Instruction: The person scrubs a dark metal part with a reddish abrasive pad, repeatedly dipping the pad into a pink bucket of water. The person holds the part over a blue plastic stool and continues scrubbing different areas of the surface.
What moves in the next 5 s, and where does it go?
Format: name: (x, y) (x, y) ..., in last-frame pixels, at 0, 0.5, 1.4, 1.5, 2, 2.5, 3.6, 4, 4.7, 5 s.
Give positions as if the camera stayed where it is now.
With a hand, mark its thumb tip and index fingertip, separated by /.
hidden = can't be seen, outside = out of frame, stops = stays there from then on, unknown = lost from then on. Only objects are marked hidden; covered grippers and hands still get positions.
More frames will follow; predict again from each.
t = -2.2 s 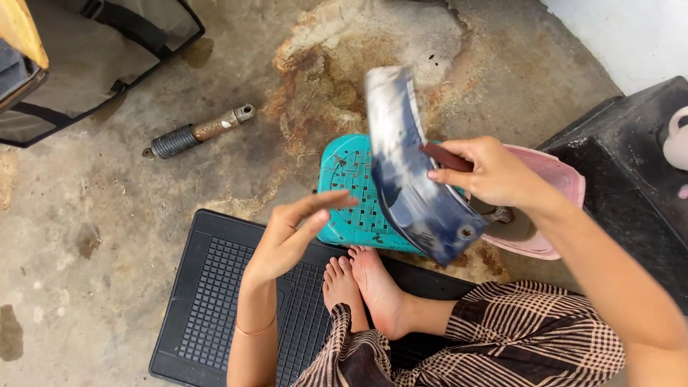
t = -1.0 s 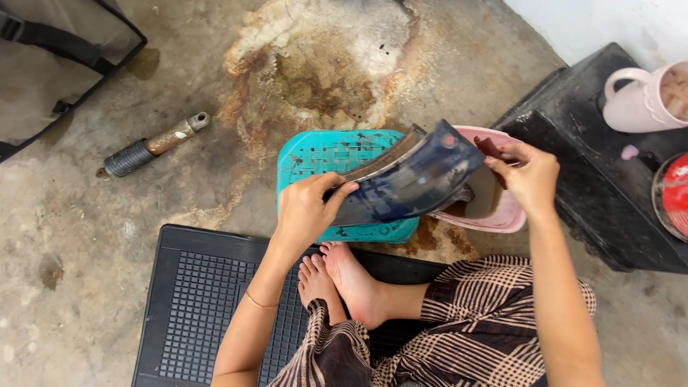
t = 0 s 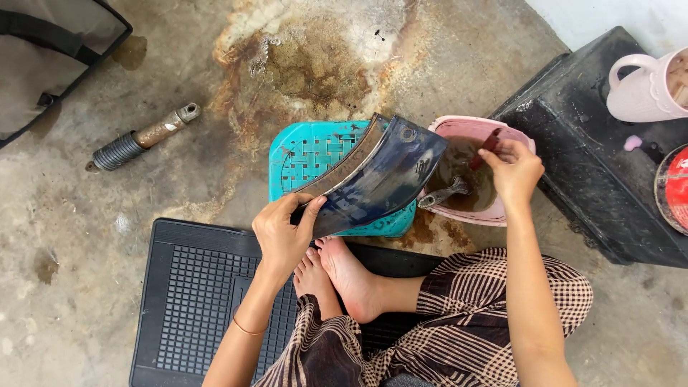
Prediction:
reddish abrasive pad: (485, 149) (495, 170) (506, 186) (503, 186) (487, 191) (478, 214) (496, 193) (500, 194) (488, 215) (478, 211)
left hand: (322, 197)/(315, 205) (328, 197)/(322, 199) (328, 198)/(325, 200) (327, 197)/(326, 200) (326, 199)/(326, 200) (326, 199)/(325, 199) (327, 198)/(326, 199) (328, 197)/(326, 197) stops
right hand: (482, 152)/(498, 143) (493, 172)/(509, 161) (505, 186)/(510, 181) (504, 187)/(511, 182) (492, 188)/(506, 191) (479, 223)/(488, 218) (484, 206)/(493, 188) (489, 208)/(503, 201) (484, 231)/(493, 235) (483, 233)/(486, 226)

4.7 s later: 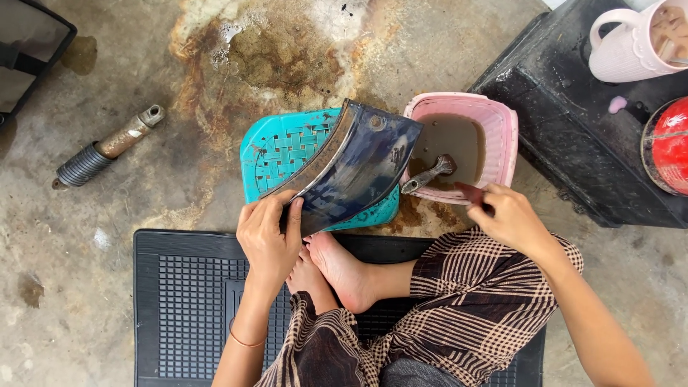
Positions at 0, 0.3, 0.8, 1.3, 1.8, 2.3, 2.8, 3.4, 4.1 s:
curved dark blue metal part: (354, 167) (353, 169) (353, 171) (351, 169) (355, 155) (341, 165) (340, 161) (338, 158) (342, 166)
reddish abrasive pad: (472, 195) (463, 190) (461, 194) (472, 158) (333, 214) (374, 156) (349, 186) (347, 185) (389, 136)
left hand: (299, 198)/(298, 199) (301, 193)/(298, 195) (302, 193)/(296, 196) (307, 194)/(294, 208) (318, 196)/(308, 207) (311, 198)/(304, 211) (306, 195)/(299, 208) stops
right hand: (469, 211)/(479, 215) (470, 213)/(472, 204) (467, 211)/(465, 199) (487, 171)/(464, 150) (314, 269)/(331, 198) (336, 209)/(381, 129) (331, 232)/(348, 170) (341, 212)/(346, 172) (373, 159)/(389, 116)

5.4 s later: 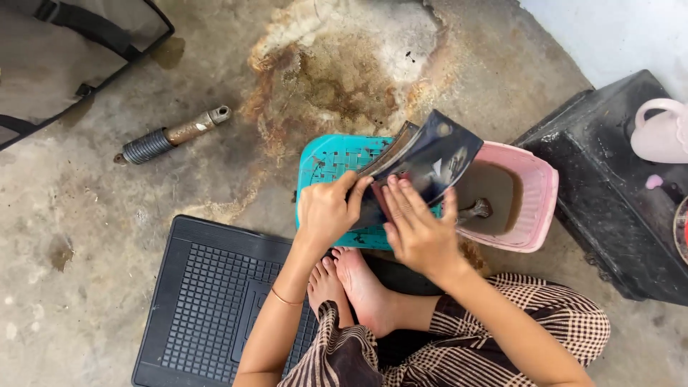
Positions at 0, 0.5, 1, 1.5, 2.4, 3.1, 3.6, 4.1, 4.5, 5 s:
curved dark blue metal part: (414, 167) (398, 167) (403, 170) (416, 163) (403, 168) (418, 164) (419, 174) (405, 179) (418, 174) (403, 181)
reddish abrasive pad: (383, 199) (438, 137) (426, 164) (388, 186) (419, 153) (404, 178) (397, 191) (453, 146) (390, 196) (440, 155)
right hand: (387, 223)/(384, 188) (422, 166)/(437, 133) (416, 189)/(428, 154) (387, 215)/(388, 182) (409, 187)/(414, 152) (401, 210)/(405, 175) (406, 221)/(401, 189) (437, 181)/(446, 144) (402, 225)/(394, 193) (429, 189)/(435, 152)

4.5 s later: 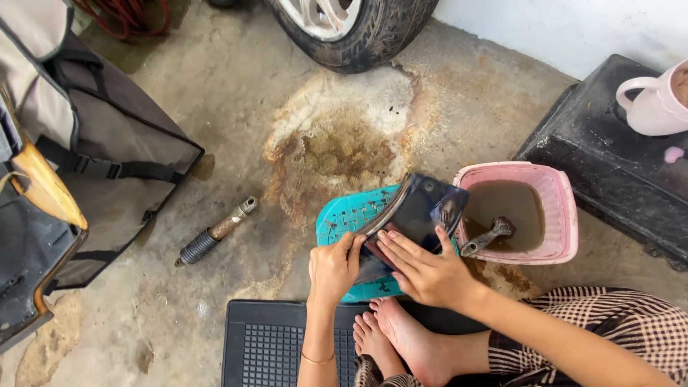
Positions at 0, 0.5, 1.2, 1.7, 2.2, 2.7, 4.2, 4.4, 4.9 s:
curved dark blue metal part: (406, 220) (394, 230) (400, 217) (395, 222) (396, 225) (392, 224) (392, 215) (390, 225) (393, 211)
reddish abrasive pad: (377, 248) (410, 203) (390, 244) (404, 219) (410, 194) (406, 202) (384, 240) (416, 186) (386, 239)
left hand: (362, 236)/(354, 256) (362, 237)/(356, 259) (364, 239)/(356, 257) (369, 239)/(361, 259) (371, 242)/(365, 266) (372, 245)/(369, 270) stops
right hand: (395, 272)/(380, 244) (409, 234)/(405, 201) (406, 266)/(390, 238) (407, 243)/(401, 214) (414, 221)/(411, 192) (407, 227)/(406, 196) (390, 263)/(383, 232) (413, 209)/(416, 177) (390, 259)/(385, 228)

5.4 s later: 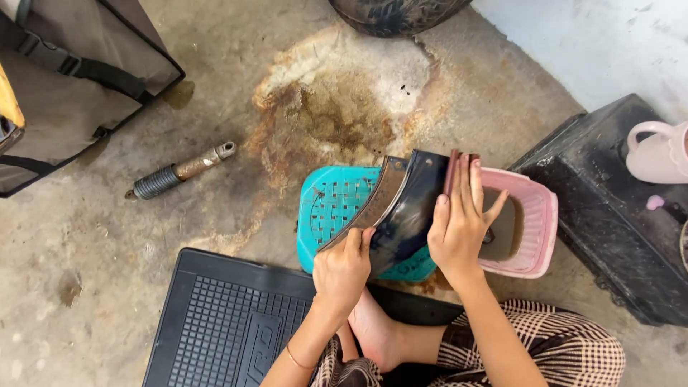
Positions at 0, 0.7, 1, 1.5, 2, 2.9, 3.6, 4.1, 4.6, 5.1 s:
reddish abrasive pad: (453, 172) (454, 172) (423, 191) (440, 180) (382, 232) (427, 192) (425, 193) (394, 221) (439, 179) (372, 243)
left hand: (372, 231)/(359, 250) (371, 233)/(360, 250) (370, 236)/(360, 251) (371, 233)/(358, 253) (367, 234)/(356, 249) (369, 237)/(359, 249) (367, 234)/(355, 254) (369, 237)/(357, 251) (368, 235)/(358, 249) (358, 227)/(343, 244)
right hand: (444, 197)/(453, 164) (445, 196)/(453, 166) (419, 216)/(431, 183) (430, 205)/(441, 173) (382, 256)/(385, 222) (414, 219)/(432, 184) (413, 220)/(431, 184) (394, 247)/(393, 214) (428, 203)/(438, 172) (377, 267)/(374, 232)

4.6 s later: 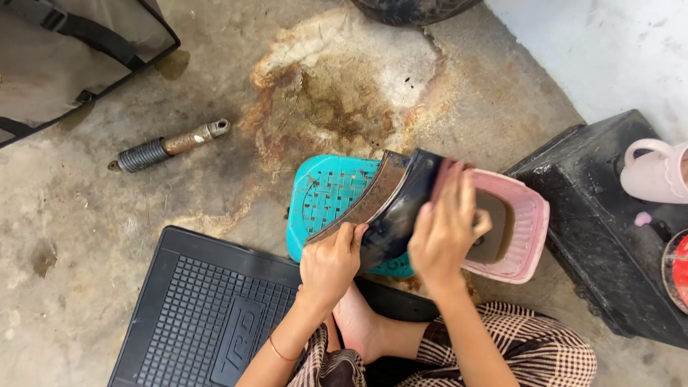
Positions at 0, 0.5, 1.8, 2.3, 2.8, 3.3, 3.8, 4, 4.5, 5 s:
reddish abrasive pad: (443, 178) (368, 238) (397, 206) (433, 198) (431, 199) (418, 210) (407, 215) (443, 195) (409, 203) (428, 183)
left hand: (364, 229)/(352, 242) (354, 220)/(337, 236) (360, 213)/(352, 224) (363, 224)/(352, 240) (370, 229)/(359, 247) stops
right hand: (429, 202)/(443, 170) (372, 263)/(371, 226) (392, 229)/(399, 197) (427, 222)/(435, 191) (415, 222)/(431, 195) (408, 234)/(420, 204) (398, 242)/(409, 211) (431, 219)/(444, 189) (396, 232)/(407, 200) (416, 210)/(431, 183)

